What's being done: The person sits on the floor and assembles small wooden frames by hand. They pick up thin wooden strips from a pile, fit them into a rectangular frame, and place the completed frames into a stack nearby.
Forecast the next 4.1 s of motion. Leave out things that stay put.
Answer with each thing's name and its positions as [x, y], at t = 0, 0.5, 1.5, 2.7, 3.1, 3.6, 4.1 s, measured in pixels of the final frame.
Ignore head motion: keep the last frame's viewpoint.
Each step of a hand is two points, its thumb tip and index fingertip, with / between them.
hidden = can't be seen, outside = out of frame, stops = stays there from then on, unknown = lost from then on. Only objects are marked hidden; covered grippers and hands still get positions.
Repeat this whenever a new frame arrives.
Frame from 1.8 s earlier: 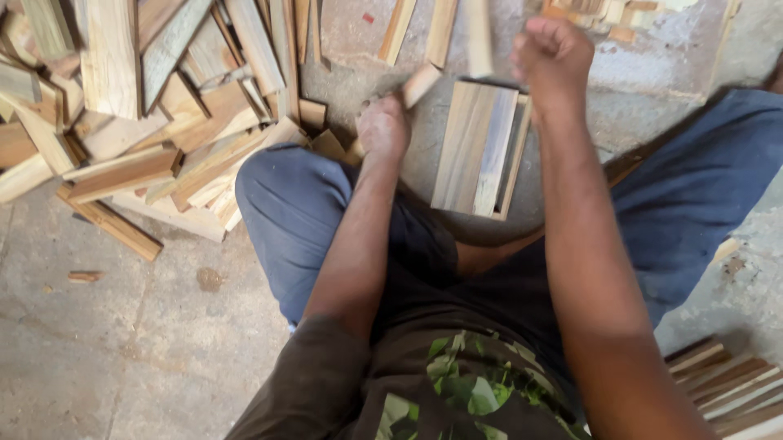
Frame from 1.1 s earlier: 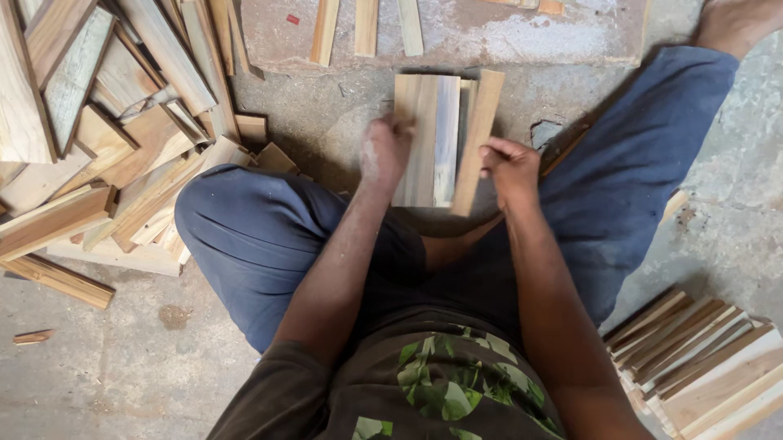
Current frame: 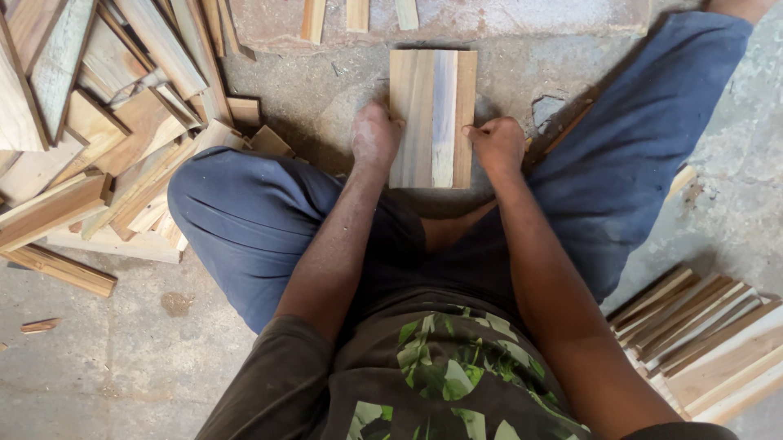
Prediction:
narrow brown wooden slat: [465, 119] [484, 112] [463, 116] [460, 114] [443, 111] stops
bluish-white wooden slat: [444, 119] [444, 116] [443, 116] [440, 115] [424, 112] stops
wide grey-grained wooden plank: [411, 119] [411, 116] [411, 116] [408, 114] [394, 112] stops
rectangular wooden frame: [432, 123] [432, 123] hidden hidden [424, 113] [424, 108] [428, 107]
left hand: [402, 123]/[387, 118] [401, 123]/[388, 122] [401, 123]/[387, 122] [398, 128]/[380, 126] [385, 129]/[374, 133] stops
right hand: [464, 131]/[478, 138] [473, 122]/[488, 128] [463, 128]/[476, 131] [460, 128]/[468, 143] [467, 138]/[461, 132] [460, 137]/[457, 129] [459, 130]/[462, 117]

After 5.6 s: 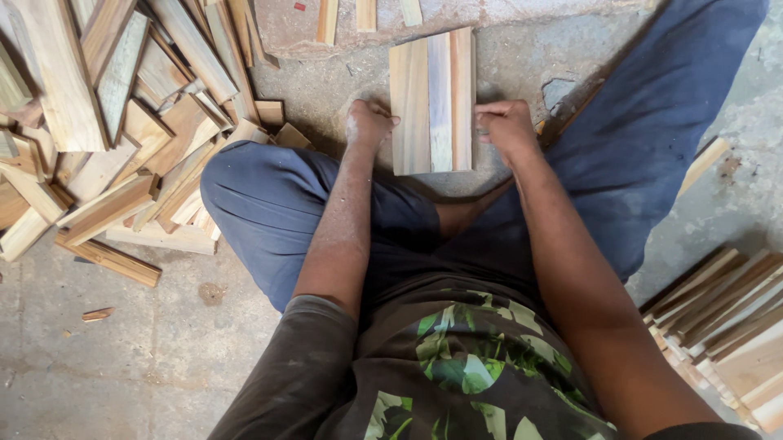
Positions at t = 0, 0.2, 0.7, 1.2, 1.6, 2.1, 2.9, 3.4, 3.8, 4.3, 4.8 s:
narrow brown wooden slat: [461, 100] [452, 99] [457, 99] [474, 104] [472, 103] [472, 103] [473, 104] [515, 75] [506, 87] [461, 99] [479, 95]
left hand: [396, 119]/[387, 120] [395, 119]/[388, 119] [397, 119]/[390, 120] [409, 117]/[395, 114] [412, 120]/[393, 115] [413, 119]/[394, 112] [412, 120]/[393, 115] [416, 109]/[409, 107] [444, 99]/[439, 92] [452, 99]/[458, 89] [421, 120]/[403, 116]
right hand: [478, 115]/[473, 110] [475, 116]/[470, 105] [473, 110]/[473, 110] [476, 114]/[481, 115] [472, 115]/[485, 119] [467, 119]/[480, 123] [478, 115]/[484, 123] [520, 88]/[514, 95] [518, 99]/[507, 108] [470, 122]/[455, 125] [479, 111]/[475, 112]

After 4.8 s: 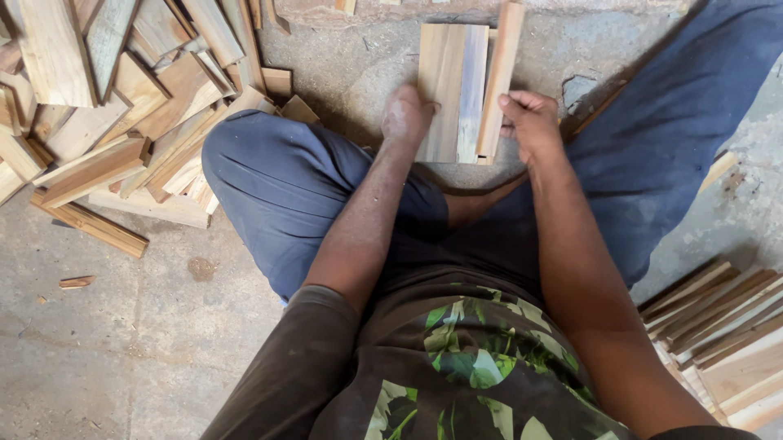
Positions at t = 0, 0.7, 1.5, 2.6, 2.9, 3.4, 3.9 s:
narrow brown wooden slat: [499, 81] [452, 90] [447, 81] [456, 79] [462, 90] [467, 89] [475, 88]
bluish-white wooden slat: [471, 94] [480, 79] [479, 74] [498, 83] [502, 81] [500, 91] [496, 90]
wide grey-grained wooden plank: [439, 93] [421, 89] [419, 89] [420, 90] [430, 90] [435, 88] [444, 87]
left hand: [436, 102]/[417, 96] [410, 101]/[395, 88] [413, 101]/[396, 89] [403, 96]/[390, 87] [410, 90]/[399, 83] [420, 98]/[407, 89] [429, 98]/[413, 87]
right hand: [499, 97]/[494, 98] [455, 104]/[455, 107] [433, 115]/[447, 111] [441, 103]/[460, 106] [447, 109]/[473, 109] [493, 87]/[508, 94] [497, 94]/[505, 99]

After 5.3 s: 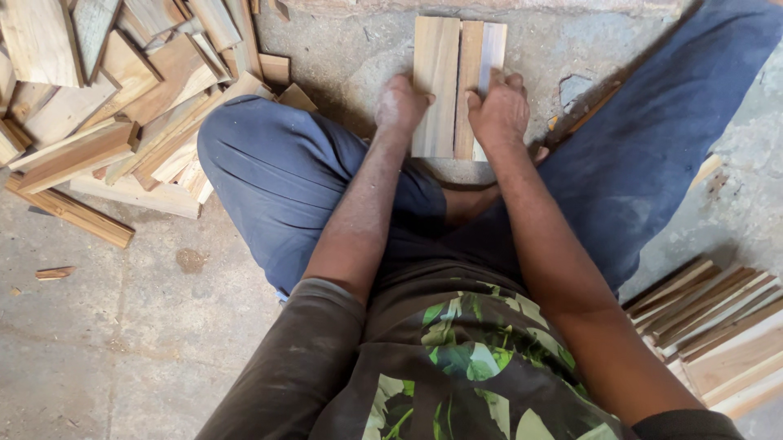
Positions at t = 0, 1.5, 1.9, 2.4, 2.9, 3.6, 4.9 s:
right hand: [469, 97]/[496, 70] [493, 96]/[499, 92] [492, 97]/[502, 98] [485, 90]/[504, 86] [458, 114]/[491, 80] [468, 99]/[473, 95] [490, 102]/[502, 104]

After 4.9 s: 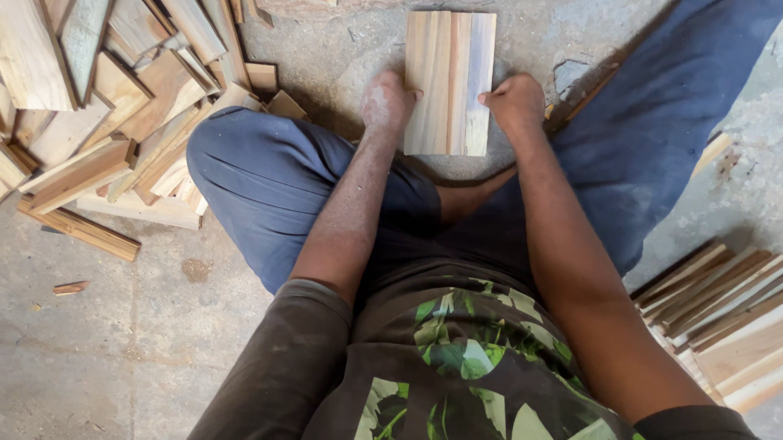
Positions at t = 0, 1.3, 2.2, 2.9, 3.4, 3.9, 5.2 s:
narrow brown wooden slat: [459, 84] [462, 86] [461, 87] [515, 50] outside outside outside
bluish-white wooden slat: [480, 84] [491, 73] [475, 69] [536, 8] outside outside outside
wide grey-grained wooden plank: [427, 83] [431, 86] [434, 91] [433, 91] [437, 104] [435, 103] [441, 100]
left hand: [419, 95]/[399, 87] [429, 102]/[404, 91] [430, 110]/[409, 98] [429, 107]/[409, 94] [434, 98]/[416, 92] [436, 89]/[422, 92] [443, 88]/[427, 91]
right hand: [481, 101]/[494, 101] [486, 82]/[494, 82] [459, 105]/[470, 90] [541, 65]/[484, 51] outside outside outside

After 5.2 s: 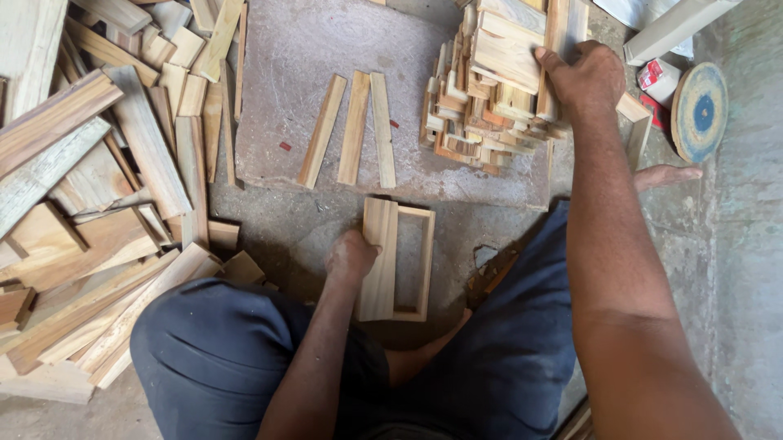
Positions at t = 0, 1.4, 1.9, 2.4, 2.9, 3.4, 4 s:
wide grey-grained wooden plank: [378, 259] [520, 35] hidden hidden hidden hidden hidden
rectangular wooden frame: [396, 263] [390, 260] [381, 265] [402, 250] [394, 255] [390, 257] [406, 300]
broad tan wooden board: [92, 248] [92, 248] [92, 248] [92, 248] [92, 248] [57, 260] [184, 226]
left hand: [381, 250]/[365, 250] [401, 230]/[389, 215] [394, 237]/[379, 227] [307, 194]/[310, 189] outside [114, 263]/[96, 207] outside/[17, 131]
right hand: [550, 56]/[587, 51] [497, 35]/[533, 41] [442, 98]/[468, 72] [423, 293]/[433, 271] [411, 317]/[411, 293] [406, 322]/[403, 300] [413, 311]/[419, 274]

